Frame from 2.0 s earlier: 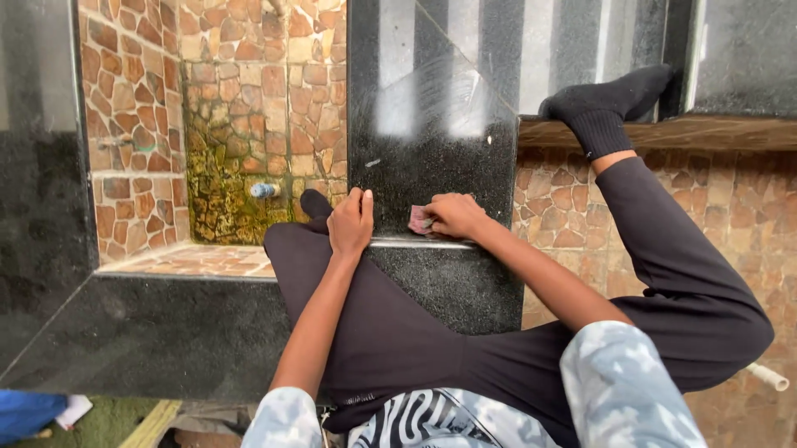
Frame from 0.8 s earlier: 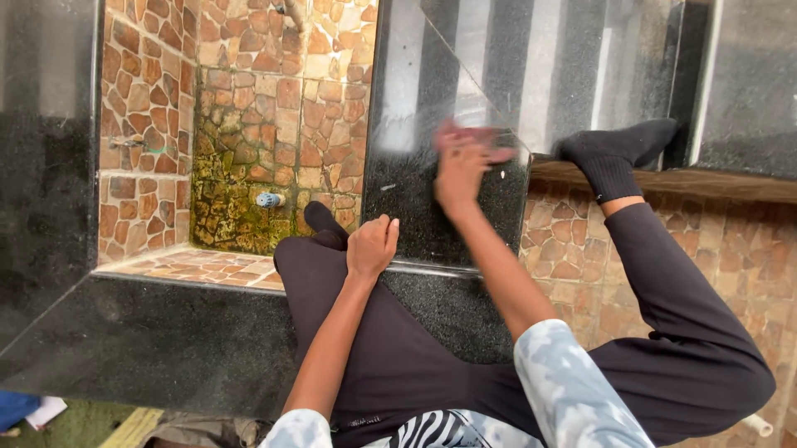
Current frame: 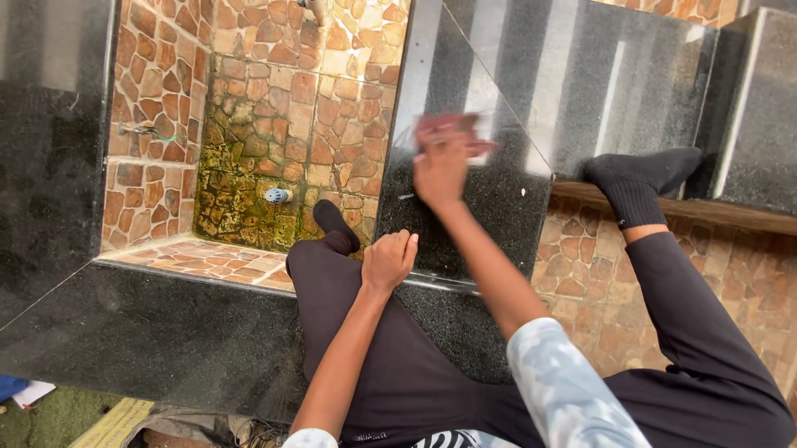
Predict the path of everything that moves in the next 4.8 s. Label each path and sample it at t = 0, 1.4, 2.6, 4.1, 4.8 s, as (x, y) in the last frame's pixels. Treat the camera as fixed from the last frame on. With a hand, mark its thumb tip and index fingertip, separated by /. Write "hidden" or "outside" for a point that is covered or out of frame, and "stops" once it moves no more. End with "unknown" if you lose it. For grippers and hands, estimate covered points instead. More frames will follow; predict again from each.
reddish-pink cleaning cloth: (448, 132) (437, 168) (484, 186) (535, 194) (434, 244)
right hand: (421, 155)/(423, 129) (417, 207)/(417, 175) (473, 198)/(477, 191) (533, 210)/(531, 206) (438, 252)/(438, 247)

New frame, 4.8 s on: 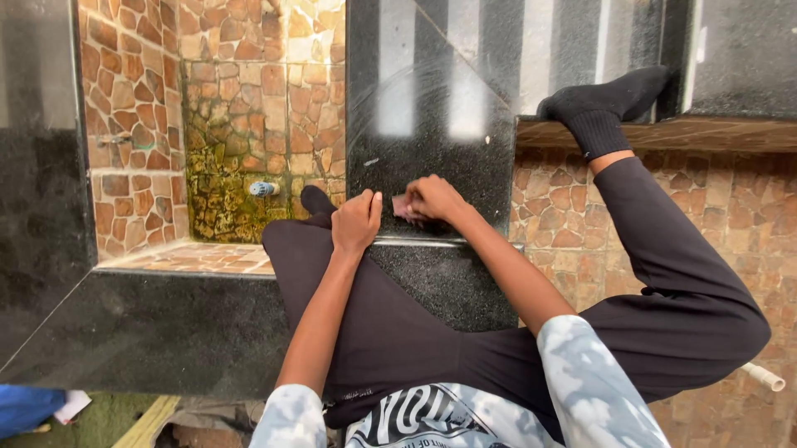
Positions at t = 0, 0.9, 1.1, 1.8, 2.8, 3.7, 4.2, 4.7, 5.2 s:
reddish-pink cleaning cloth: (406, 207) (473, 179) (473, 226) (483, 226) (393, 209) (383, 145) (387, 129) (433, 60) (370, 154)
right hand: (411, 214)/(411, 209) (479, 189)/(479, 176) (484, 237)/(477, 230) (491, 234)/(490, 226) (394, 206)/(389, 201) (390, 151)/(386, 147) (398, 152)/(376, 134) (443, 85)/(438, 63) (356, 178)/(338, 163)

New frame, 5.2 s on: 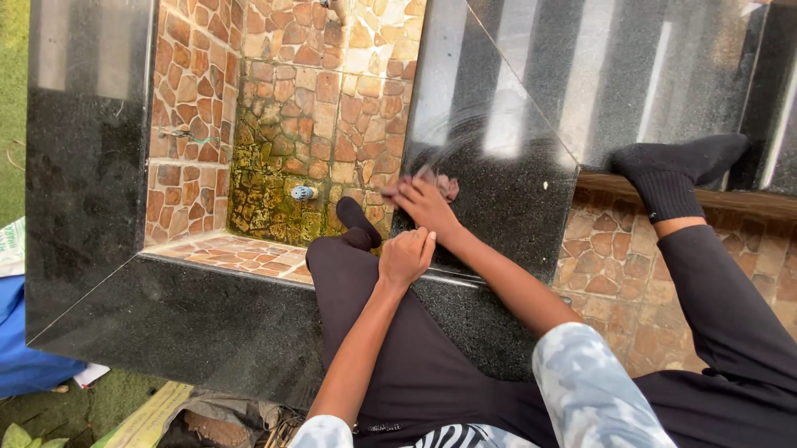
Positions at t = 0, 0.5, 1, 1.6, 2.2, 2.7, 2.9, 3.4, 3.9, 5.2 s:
reddish-pink cleaning cloth: (428, 187) (543, 198) (548, 216) (556, 216) (558, 207) (548, 213) (536, 189) (462, 232) (554, 189) (514, 225)
left hand: (431, 232)/(421, 244) (428, 235)/(418, 246) (416, 236)/(409, 238) (425, 246)/(413, 247) (425, 235)/(392, 197) (409, 193)/(392, 197) (408, 194)/(391, 196) (400, 192)/(393, 198) (410, 193)/(398, 189) (489, 243)/(486, 216)
right hand: (410, 208)/(395, 191) (533, 225)/(535, 201) (513, 241)/(529, 212) (522, 240)/(538, 211) (525, 236)/(540, 206) (520, 229)/(549, 200) (484, 202)/(522, 172) (458, 258)/(445, 233) (556, 206)/(551, 191) (543, 247)/(546, 218)

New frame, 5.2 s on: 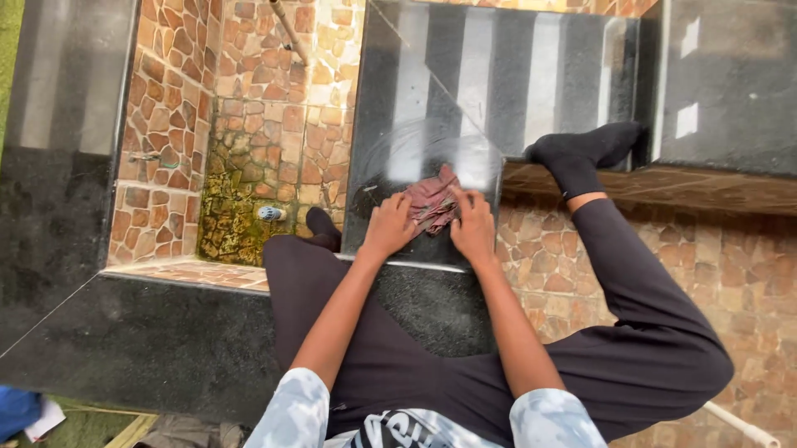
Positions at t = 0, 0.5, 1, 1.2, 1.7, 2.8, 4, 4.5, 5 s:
left hand: (415, 222)/(409, 198) (437, 243)/(436, 220) (428, 222)/(426, 212) (416, 206)/(411, 192) (417, 196)/(410, 178) (398, 212)/(390, 197) (393, 215)/(388, 201) (393, 211)/(392, 207) (384, 208)/(383, 202)
right hand: (458, 218)/(456, 191) (458, 205)/(468, 204) (458, 200)/(462, 204) (477, 197)/(479, 199) (468, 202)/(460, 199) (442, 208)/(443, 218) (446, 216)/(447, 211) (458, 207)/(461, 202) (482, 208)/(485, 200)

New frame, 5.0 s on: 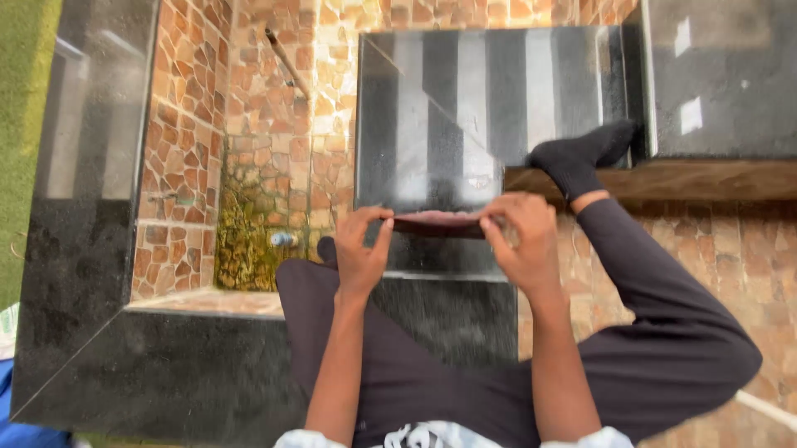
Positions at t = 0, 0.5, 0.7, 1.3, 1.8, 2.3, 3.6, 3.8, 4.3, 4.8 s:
reddish-pink cleaning cloth: (437, 223) (436, 214) (441, 228) (434, 195) (435, 223) (436, 197) (440, 239) (442, 230) (455, 200) (487, 188)
left hand: (389, 221)/(387, 215) (387, 223)/(386, 214) (394, 224)/(395, 212) (401, 228)/(400, 222) (402, 255)/(403, 239) (403, 227)/(398, 219) (416, 223)/(413, 209) (413, 221)/(407, 205) (406, 217)/(403, 210) (406, 217)/(403, 211)
right hand: (482, 214)/(485, 206) (481, 224)/(480, 211) (482, 223)/(479, 207) (460, 229)/(459, 225) (464, 253)/(461, 249) (472, 213)/(472, 206) (460, 228)/(459, 231) (465, 217)/(465, 216) (471, 202)/(472, 199) (478, 208)/(478, 206)

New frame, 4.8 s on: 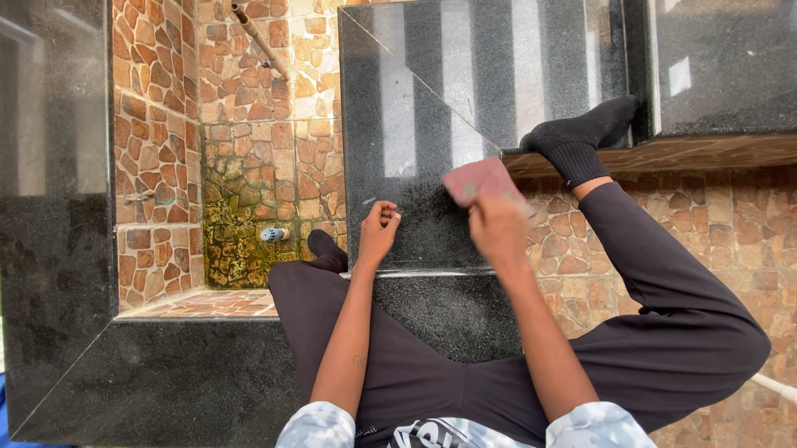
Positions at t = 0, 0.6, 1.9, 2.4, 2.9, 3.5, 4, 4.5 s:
reddish-pink cleaning cloth: (483, 185) (454, 227) (397, 180) (426, 146) (452, 160) (391, 182) (459, 118) (378, 175)
left hand: (398, 215)/(395, 208) (399, 245)/(386, 255) (388, 247)/(382, 247) (386, 248)/(370, 212) (389, 248)/(373, 209) (387, 248)/(375, 212) (389, 243)/(381, 217) (392, 246)/(381, 222)
right hand: (474, 207)/(474, 205) (442, 240)/(451, 218) (397, 210)/(390, 180) (399, 173)/(400, 143) (440, 191)/(438, 162) (384, 215)/(375, 187) (426, 141)/(448, 106) (368, 207)/(359, 177)

